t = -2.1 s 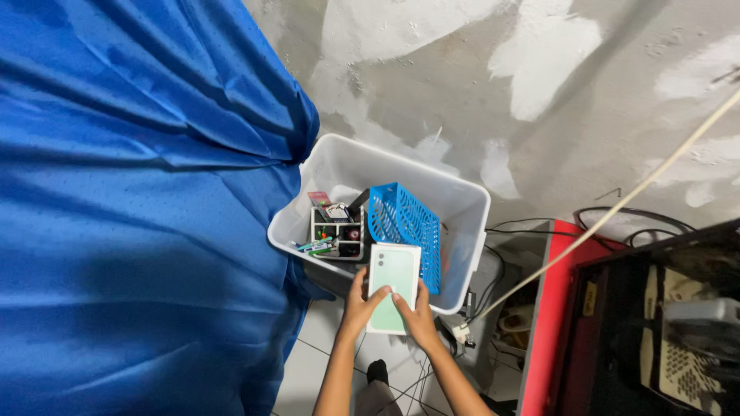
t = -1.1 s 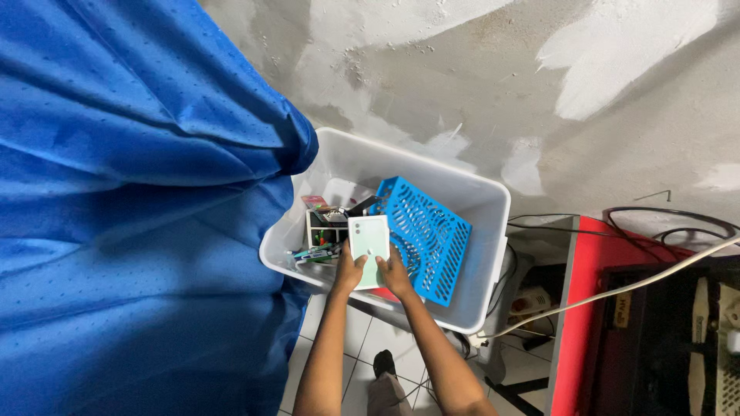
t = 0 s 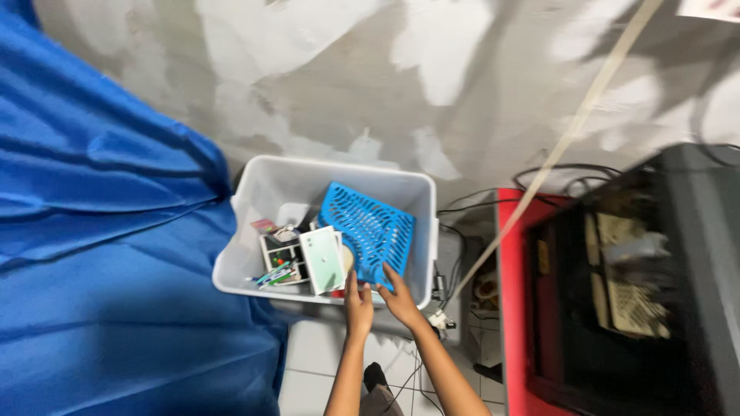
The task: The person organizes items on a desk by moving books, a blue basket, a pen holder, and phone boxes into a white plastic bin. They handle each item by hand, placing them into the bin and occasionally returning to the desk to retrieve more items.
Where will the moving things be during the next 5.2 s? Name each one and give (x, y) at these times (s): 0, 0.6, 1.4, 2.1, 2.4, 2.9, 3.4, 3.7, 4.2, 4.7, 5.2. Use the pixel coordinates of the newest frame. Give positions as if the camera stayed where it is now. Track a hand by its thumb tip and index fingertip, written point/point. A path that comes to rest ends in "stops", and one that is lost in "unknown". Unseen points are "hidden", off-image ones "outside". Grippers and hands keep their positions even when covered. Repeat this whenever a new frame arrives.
left hand: (367, 284)/(353, 270) (450, 328)/(441, 305) outside outside/(731, 395) outside outside outside outside outside outside outside
right hand: (378, 286)/(384, 264) (459, 335)/(467, 309) outside outside outside outside outside outside outside outside outside

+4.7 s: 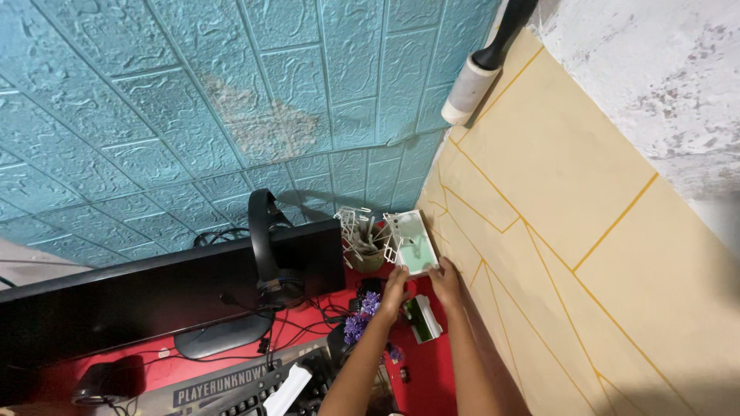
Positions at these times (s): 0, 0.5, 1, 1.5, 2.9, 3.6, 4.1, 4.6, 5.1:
mint green phone box: (413, 243) (424, 257) (416, 304) (406, 357) outside outside outside outside outside
left hand: (404, 268)/(401, 265) (407, 279)/(406, 273) (416, 310)/(405, 296) (384, 344)/(387, 339) outside outside outside outside outside
right hand: (427, 261)/(440, 250) (436, 271)/(432, 272) (434, 330)/(441, 315) (423, 352)/(422, 337) outside outside outside outside outside

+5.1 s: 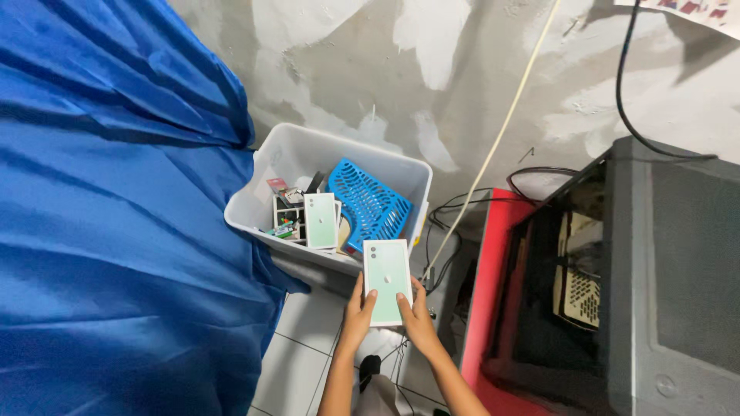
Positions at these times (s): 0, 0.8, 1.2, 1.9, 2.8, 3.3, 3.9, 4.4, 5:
mint green phone box: (387, 282) (361, 223) (358, 232) (366, 217) (366, 217) (366, 217) (366, 217) (366, 217) hidden
left hand: (374, 291)/(364, 271) (356, 247)/(343, 217) (362, 259)/(351, 237) (352, 254)/(344, 237) (417, 355)/(405, 322) outside outside outside outside
right hand: (400, 294)/(408, 275) (369, 236)/(379, 224) (361, 252)/(370, 233) (364, 252)/(373, 236) (430, 355)/(436, 329) outside outside outside outside

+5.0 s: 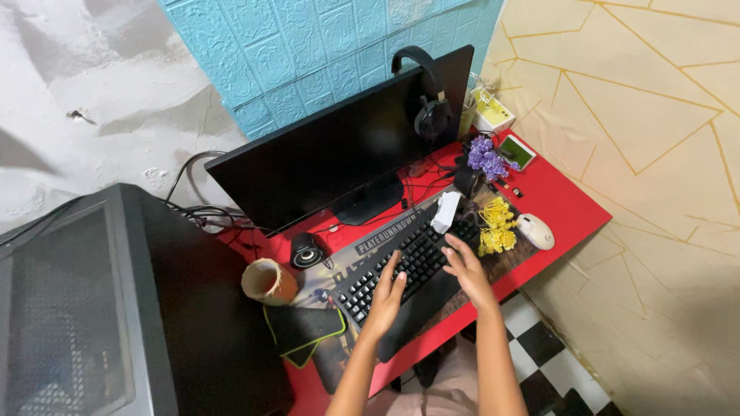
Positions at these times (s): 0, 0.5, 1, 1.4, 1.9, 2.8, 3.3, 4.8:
yellow phone box: (491, 111) (491, 111) (491, 111) (491, 111) (483, 114) (495, 114) (511, 127) (447, 294)
left hand: (402, 275)/(395, 253) (464, 205)/(455, 189) (504, 157)/(493, 146) (497, 129)/(491, 123) (493, 127)/(486, 131) (498, 132)/(487, 139) (502, 136)/(491, 137) (419, 292)/(415, 289)
right hand: (452, 251)/(448, 237) (493, 183)/(486, 177) (528, 145)/(518, 144) (512, 130)/(507, 126) (499, 126)/(503, 117) (516, 127)/(517, 118) (536, 141)/(529, 137) (457, 278)/(445, 272)

